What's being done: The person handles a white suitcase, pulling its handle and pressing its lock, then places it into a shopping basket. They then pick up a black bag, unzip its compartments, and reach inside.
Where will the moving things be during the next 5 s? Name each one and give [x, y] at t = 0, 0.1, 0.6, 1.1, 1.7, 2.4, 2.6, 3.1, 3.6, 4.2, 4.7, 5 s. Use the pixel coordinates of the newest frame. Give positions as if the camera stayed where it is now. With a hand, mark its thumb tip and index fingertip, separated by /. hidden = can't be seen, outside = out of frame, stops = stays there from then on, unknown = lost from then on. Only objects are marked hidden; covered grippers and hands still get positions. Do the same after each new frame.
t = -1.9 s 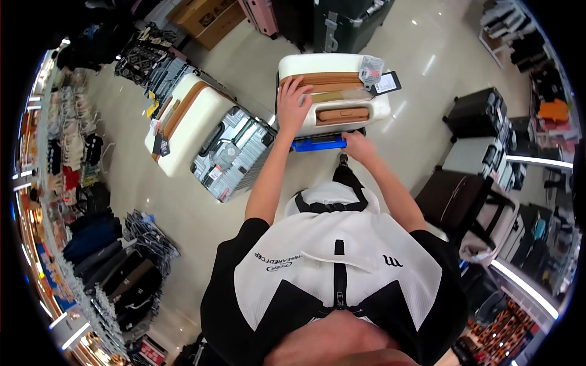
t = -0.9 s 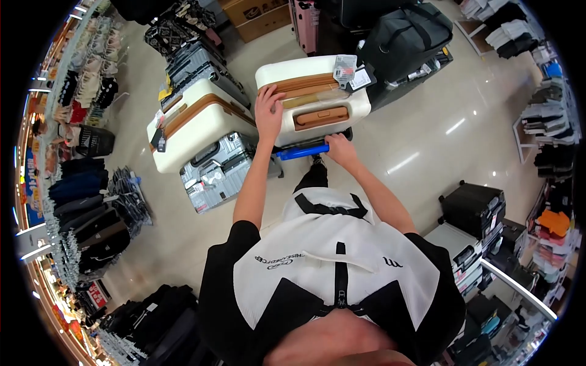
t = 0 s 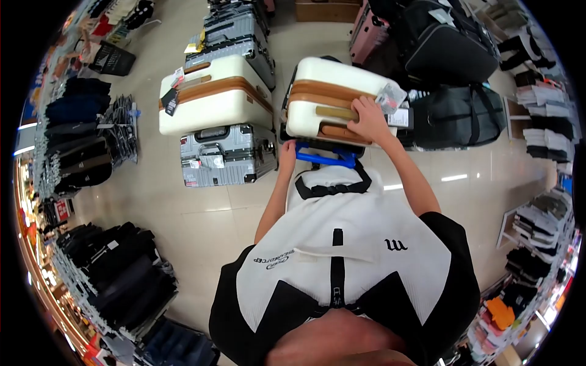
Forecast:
white suitcase with brown trim: [341, 101] [342, 98] [352, 97] [339, 109] [340, 126] [379, 176] [362, 170] [368, 181] [372, 183] [389, 191] [405, 189] [405, 189]
wheeled shopping basket with blue handle: [324, 156] [325, 155] [333, 155] [331, 164] [325, 174] [350, 210] [375, 219] [404, 214] [419, 194] [433, 179] [472, 171] [472, 171]
dark gray duffel bag with black straps: [455, 116] [455, 116] [455, 116] [455, 116] [455, 116] [455, 116] [455, 116] [455, 116] [455, 116] [455, 116] [463, 115] [468, 121]
left hand: [293, 143]/[294, 140] [297, 144]/[299, 142] [299, 145]/[297, 140] [305, 156]/[307, 153] [349, 186]/[339, 180] [367, 204]/[358, 194] [373, 205]/[361, 198] [392, 206]/[382, 209] [404, 192]/[398, 201] [420, 181]/[412, 190] [462, 123]/[443, 120] [468, 121]/[449, 121]
right hand: [352, 123]/[357, 113] [353, 122]/[355, 111] [351, 124]/[348, 116] [349, 131]/[346, 123] [348, 143]/[347, 134] [377, 194]/[373, 182] [388, 207]/[386, 198] [400, 231]/[397, 232] [433, 213]/[430, 214] [505, 134]/[505, 130] [502, 122]/[501, 115] [504, 131]/[503, 124]

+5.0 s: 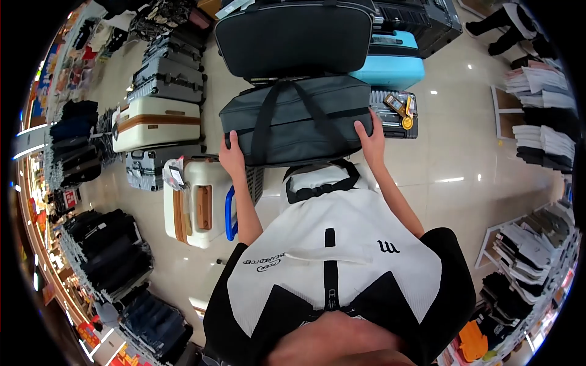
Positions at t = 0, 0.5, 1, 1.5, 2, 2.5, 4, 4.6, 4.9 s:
dark gray duffel bag with black straps: [296, 120] [296, 109] [310, 103] [300, 113] [291, 110] [339, 109] [419, 98] [417, 101] [419, 95]
left hand: [233, 130]/[225, 134] [221, 118]/[218, 119] [275, 145]/[264, 130] [228, 112]/[227, 110] [227, 120]/[227, 118] [274, 108]/[274, 109] [366, 93]/[366, 91] [364, 102]/[364, 103] [366, 97]/[368, 99]
right hand: [358, 122]/[369, 110] [367, 108]/[371, 102] [404, 146]/[397, 133] [370, 123]/[381, 112] [355, 111]/[373, 105] [426, 132]/[423, 129] [460, 105]/[455, 102] [458, 105]/[452, 106] [457, 100]/[451, 100]

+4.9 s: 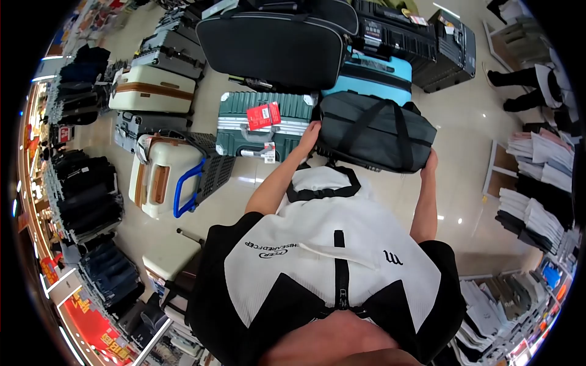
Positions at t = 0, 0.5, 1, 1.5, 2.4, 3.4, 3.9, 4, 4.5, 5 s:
dark gray duffel bag with black straps: [376, 132] [340, 128] stops
large black travel bag with gray piping: [273, 47] [273, 47] [269, 39] [228, 40] [218, 104] [219, 100] [225, 100] [224, 99] [234, 111] [229, 112]
left hand: [318, 122]/[323, 123] [279, 145]/[284, 145] [252, 149]/[257, 147] [240, 137]/[245, 133] [188, 146]/[198, 146] [166, 110]/[161, 103] [160, 108]/[159, 104] [160, 108]/[159, 104] [166, 114]/[164, 107] [172, 106]/[175, 98]
right hand: [431, 147]/[426, 144] [395, 81]/[398, 75] [272, 12]/[282, 4] outside [154, 101]/[147, 94] [203, 100]/[194, 74] [280, 89]/[296, 90] [274, 92]/[291, 91] [288, 127]/[295, 127] [306, 136]/[303, 133]

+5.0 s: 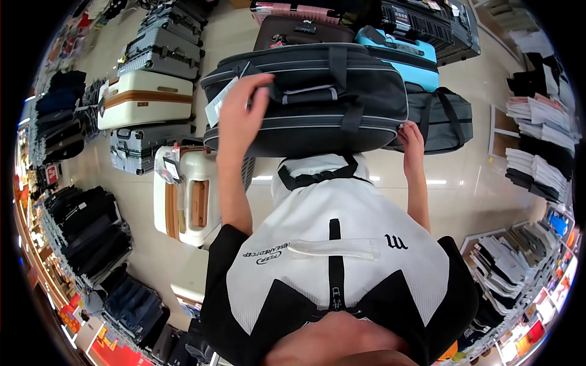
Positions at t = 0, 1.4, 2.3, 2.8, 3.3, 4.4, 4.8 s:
large black travel bag with gray piping: [306, 101] [300, 105] [296, 107] [296, 110] [292, 112] [303, 106] [315, 102]
left hand: [264, 90]/[266, 77] [310, 67]/[304, 70] [298, 67]/[294, 61] [307, 76]/[307, 60] [294, 116]/[302, 56] [281, 13]/[272, 8] [279, 10]/[271, 5]
right hand: [406, 124]/[400, 121] [325, 89]/[333, 72] [316, 121]/[314, 117] [328, 110]/[321, 87] [336, 88]/[325, 73] [343, 107]/[347, 96] [349, 174]/[334, 161]

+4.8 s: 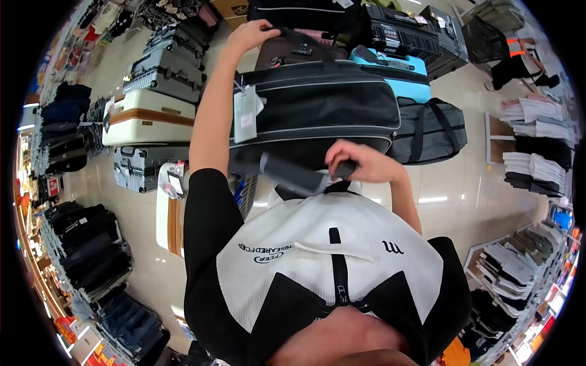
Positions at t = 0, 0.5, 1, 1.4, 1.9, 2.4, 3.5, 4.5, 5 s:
large black travel bag with gray piping: [313, 114] [308, 114] [294, 118] [288, 123] [282, 122] [299, 122] [305, 131] [296, 128] [295, 132]
left hand: [278, 31]/[270, 27] [250, 27]/[241, 15] [254, 122]/[229, 103] [203, 97]/[224, 87] [179, 104]/[209, 87] [203, 116]/[196, 111] [336, 148]/[338, 131] outside [214, 141]/[206, 135]
right hand: [347, 179]/[332, 166] [337, 189]/[320, 178] [324, 145]/[319, 138] [326, 144]/[322, 138] [364, 132]/[361, 129] [395, 134]/[399, 123] [397, 132]/[398, 135] [390, 137]/[393, 144] [401, 132]/[395, 143]

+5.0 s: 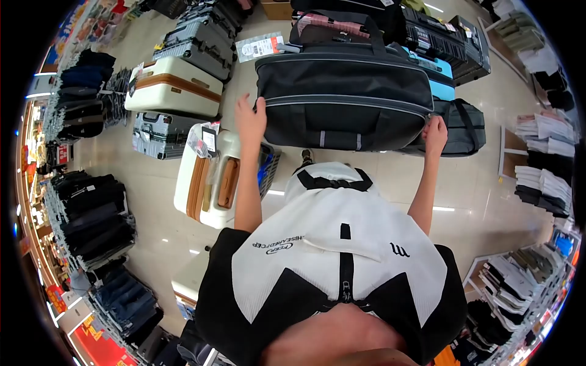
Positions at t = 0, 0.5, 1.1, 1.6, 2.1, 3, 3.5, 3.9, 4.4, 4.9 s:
large black travel bag with gray piping: [344, 99] [337, 97] [331, 95] [335, 95] [337, 101] [344, 101] [346, 98] [343, 98] [330, 101] [329, 100]
left hand: [264, 97]/[255, 92] [258, 106]/[258, 105] [271, 116]/[259, 105] [254, 111]/[257, 110] [252, 120]/[253, 123] [297, 105]/[301, 86] [297, 75]/[302, 63] [297, 71]/[303, 60] [295, 84]/[296, 70] [294, 95]/[300, 76]
right hand: [434, 115]/[428, 124] [369, 95]/[374, 102] [258, 115]/[261, 112] [365, 113]/[360, 103] [372, 121]/[368, 113] [377, 145]/[367, 135] [380, 155]/[371, 144] [376, 129]/[373, 127] [367, 101]/[377, 94] [366, 81]/[372, 87]

